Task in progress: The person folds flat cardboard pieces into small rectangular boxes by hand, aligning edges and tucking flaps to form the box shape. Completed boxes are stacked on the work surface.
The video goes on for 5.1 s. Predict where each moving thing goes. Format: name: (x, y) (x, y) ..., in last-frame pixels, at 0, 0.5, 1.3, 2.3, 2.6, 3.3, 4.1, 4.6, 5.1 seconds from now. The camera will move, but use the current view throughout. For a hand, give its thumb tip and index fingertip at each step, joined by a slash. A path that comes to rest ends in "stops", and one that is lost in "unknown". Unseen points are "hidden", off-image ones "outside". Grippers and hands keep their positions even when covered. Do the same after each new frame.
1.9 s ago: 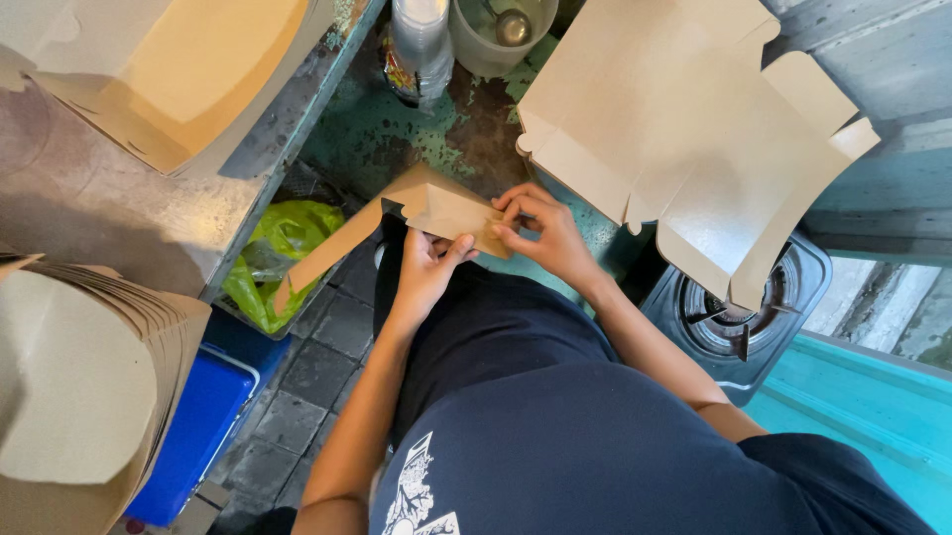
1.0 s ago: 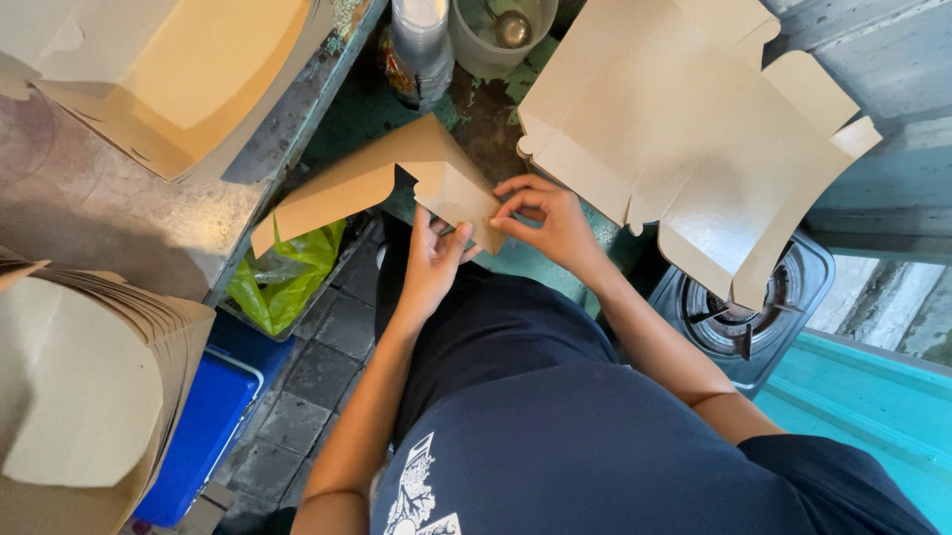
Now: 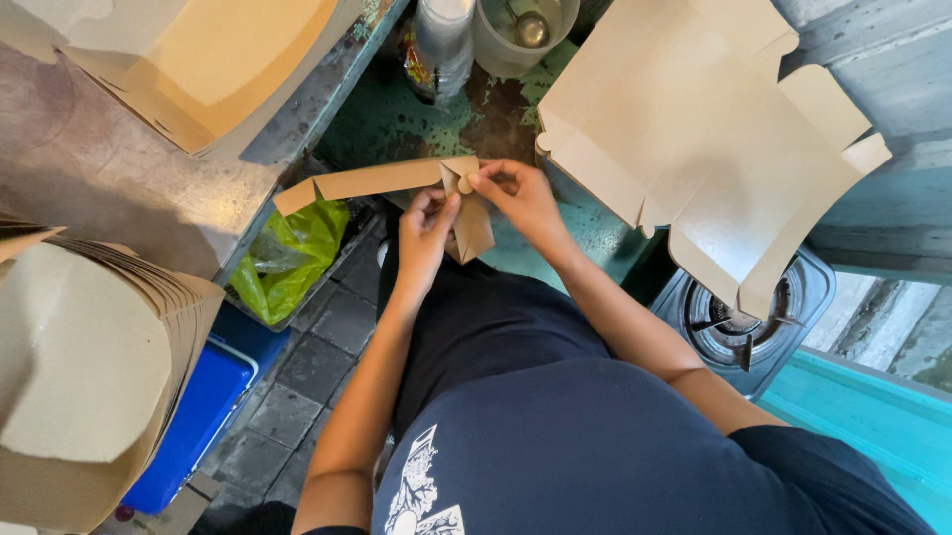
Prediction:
brown cardboard clamshell box: (424, 186) (423, 181) (422, 187) (432, 204) (431, 190) (442, 183) (440, 181) stops
left hand: (457, 192)/(456, 192) (456, 192)/(445, 187) (471, 204)/(456, 189) (376, 225)/(390, 190) (397, 202)/(396, 191) (450, 196)/(438, 203) (471, 195)/(465, 190) (471, 193)/(460, 172) (472, 187)/(466, 171)
right hand: (465, 172)/(467, 171) (459, 169)/(466, 168) (477, 180)/(482, 173) (482, 199)/(440, 164) (462, 206)/(445, 181) (481, 191)/(481, 173) (483, 183)/(480, 169) (482, 188)/(478, 171) (483, 180)/(482, 167)

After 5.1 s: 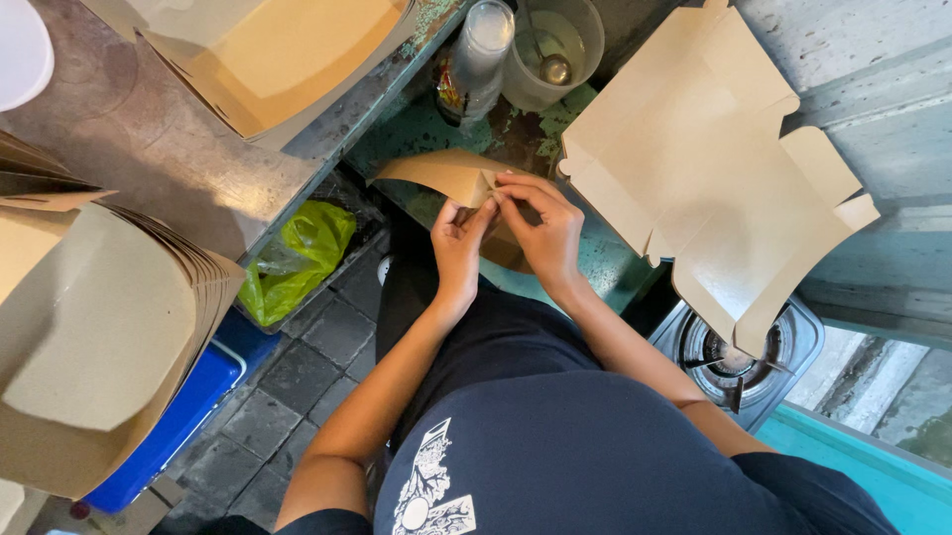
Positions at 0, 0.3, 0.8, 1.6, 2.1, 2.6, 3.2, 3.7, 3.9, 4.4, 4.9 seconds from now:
brown cardboard clamshell box: (464, 190) (462, 191) (462, 189) (464, 190) (452, 211) (444, 220) (451, 224) (438, 198) (446, 192) (459, 194) (472, 198)
left hand: (488, 205)/(484, 190) (484, 202)/(480, 192) (482, 206)/(482, 208) (482, 211)/(479, 194) (485, 215)/(489, 204) (488, 215)/(491, 210) (400, 208)/(425, 202) (425, 212)/(414, 197) (465, 220)/(457, 205) (489, 235)/(477, 210) (514, 245)/(506, 227)
right hand: (502, 198)/(503, 186) (498, 198)/(501, 188) (494, 205)/(498, 194) (493, 212)/(493, 198) (493, 205)/(500, 198) (492, 210)/(503, 213) (493, 218)/(519, 191) (511, 295)/(509, 217) (516, 231)/(507, 191) (494, 208)/(493, 194) (494, 204)/(520, 186)

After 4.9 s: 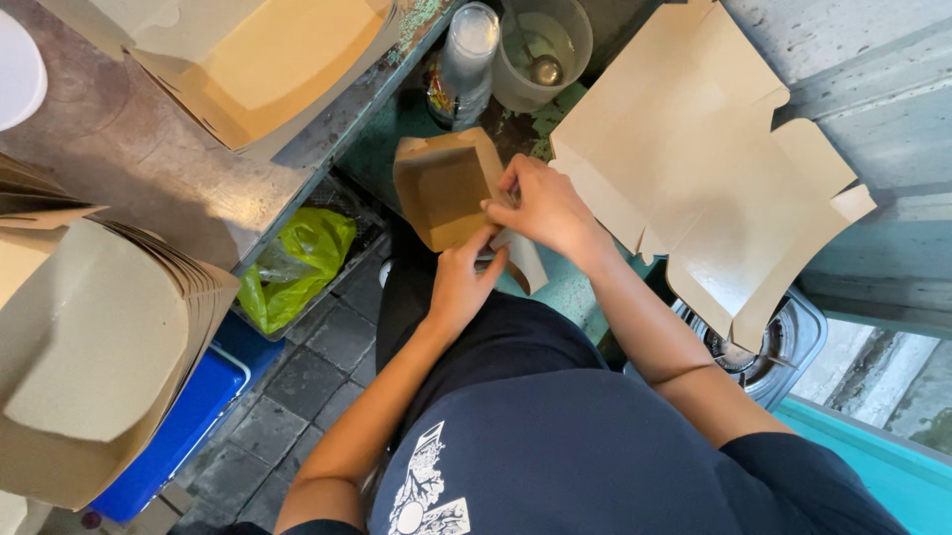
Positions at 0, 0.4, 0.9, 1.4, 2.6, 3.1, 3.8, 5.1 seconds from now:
brown cardboard clamshell box: (464, 201) (468, 205) (467, 198) (433, 163) (434, 159) (437, 155) (434, 156) (433, 165)
left hand: (508, 246)/(500, 228) (502, 242)/(506, 244) (511, 232)/(513, 238) (484, 206)/(492, 210) (493, 207)/(496, 207) (502, 217)/(498, 203) (504, 217)/(496, 213) (491, 215)/(462, 199)
right hand: (486, 207)/(512, 188) (523, 218)/(529, 221) (539, 212)/(539, 210) (504, 206)/(505, 195) (504, 217)/(511, 211) (505, 213)/(510, 207) (510, 209)/(512, 206) (501, 226)/(506, 220)

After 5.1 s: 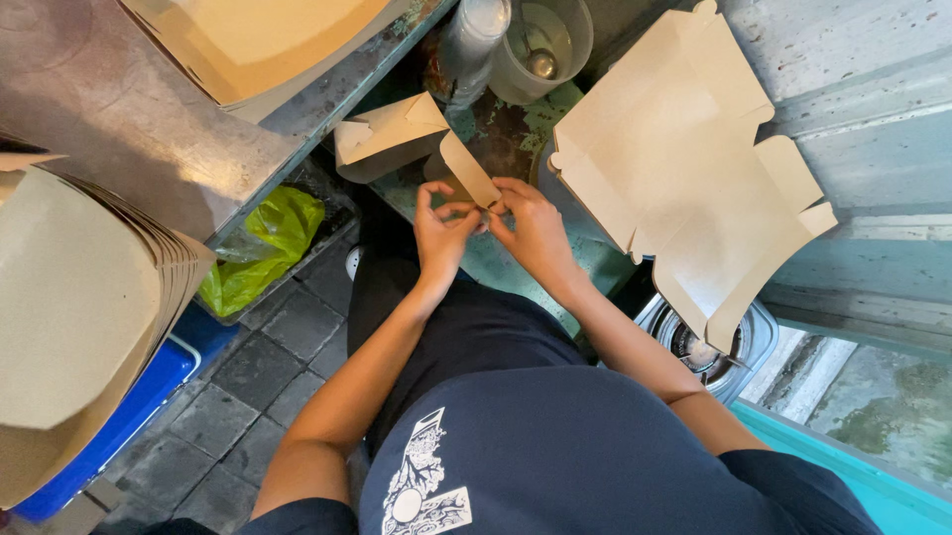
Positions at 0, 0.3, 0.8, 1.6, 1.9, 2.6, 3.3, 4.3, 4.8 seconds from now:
left hand: (479, 206)/(451, 187) (481, 207)/(445, 196) (477, 204)/(440, 192) (489, 200)/(494, 198) (488, 203)/(491, 199) stops
right hand: (492, 217)/(497, 211) (490, 223)/(498, 218) (484, 218)/(494, 214) (494, 210)/(501, 205) (494, 213)/(502, 211) (501, 205)/(506, 200) (498, 210)/(505, 207) (510, 204)/(506, 194) (512, 207)/(508, 194)

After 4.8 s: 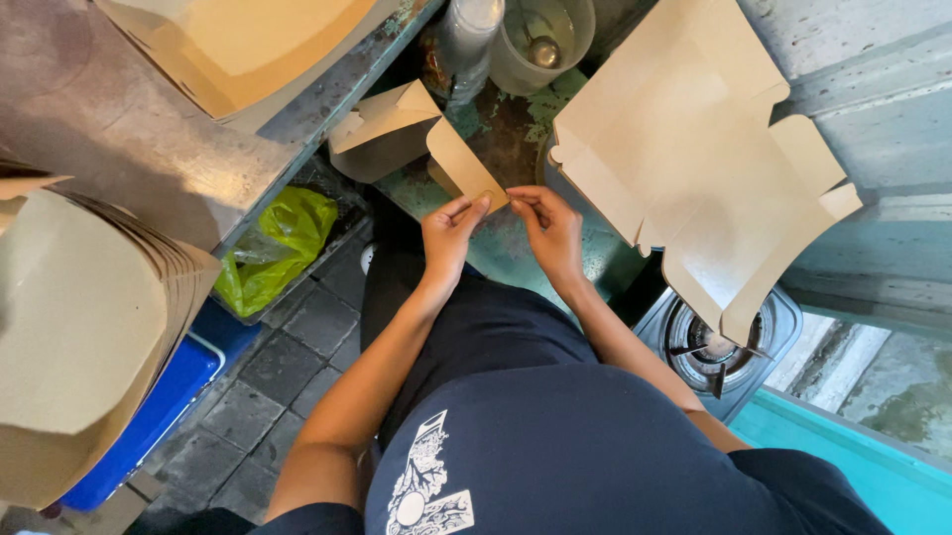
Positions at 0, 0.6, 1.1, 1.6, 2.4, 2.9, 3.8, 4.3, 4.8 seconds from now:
brown cardboard clamshell box: (421, 143) (417, 148) (399, 159) (472, 205) (434, 180) (440, 196) (416, 145) (423, 148) outside
left hand: (484, 199)/(491, 198) (489, 185)/(488, 187) (464, 197)/(469, 188) (549, 239)/(557, 228) (327, 173)/(334, 159) (334, 175)/(331, 155) (326, 136)/(318, 121) (346, 131)/(320, 88) outside
right hand: (516, 202)/(512, 188) (295, 286)/(265, 254) (507, 236)/(493, 213) (550, 224)/(552, 206) (570, 134)/(644, 78) (539, 149)/(524, 120) (521, 117)/(508, 135) (514, 118)/(514, 93) outside

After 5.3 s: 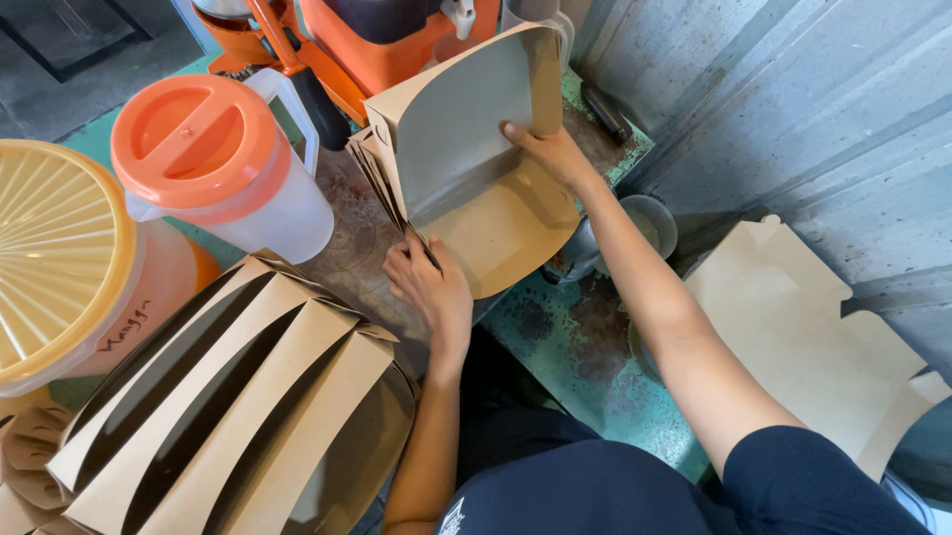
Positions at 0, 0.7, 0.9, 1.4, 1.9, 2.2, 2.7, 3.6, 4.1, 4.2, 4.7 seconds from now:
brown cardboard clamshell box: (473, 175) (477, 177) (476, 170) (480, 173) (487, 185) (493, 181) (495, 177) (493, 182) (481, 170) (478, 173) (484, 180)
left hand: (436, 241)/(410, 227) (435, 246)/(429, 243) (434, 250)/(422, 239) (478, 274)/(438, 255) (499, 299)/(438, 266) (489, 305)/(438, 260) (475, 312)/(441, 262) (490, 296)/(456, 260) (504, 256)/(459, 228) (486, 242)/(449, 229) (562, 273)/(558, 244)
right hand: (497, 120)/(503, 109) (503, 111)/(504, 111) (508, 123)/(515, 150) (511, 123)/(504, 125) (534, 164)/(558, 142) (472, 290)/(478, 279) (467, 297)/(477, 286) (488, 250)/(478, 238) (488, 239)/(490, 219) (480, 233)/(484, 208) (552, 272)/(547, 256)

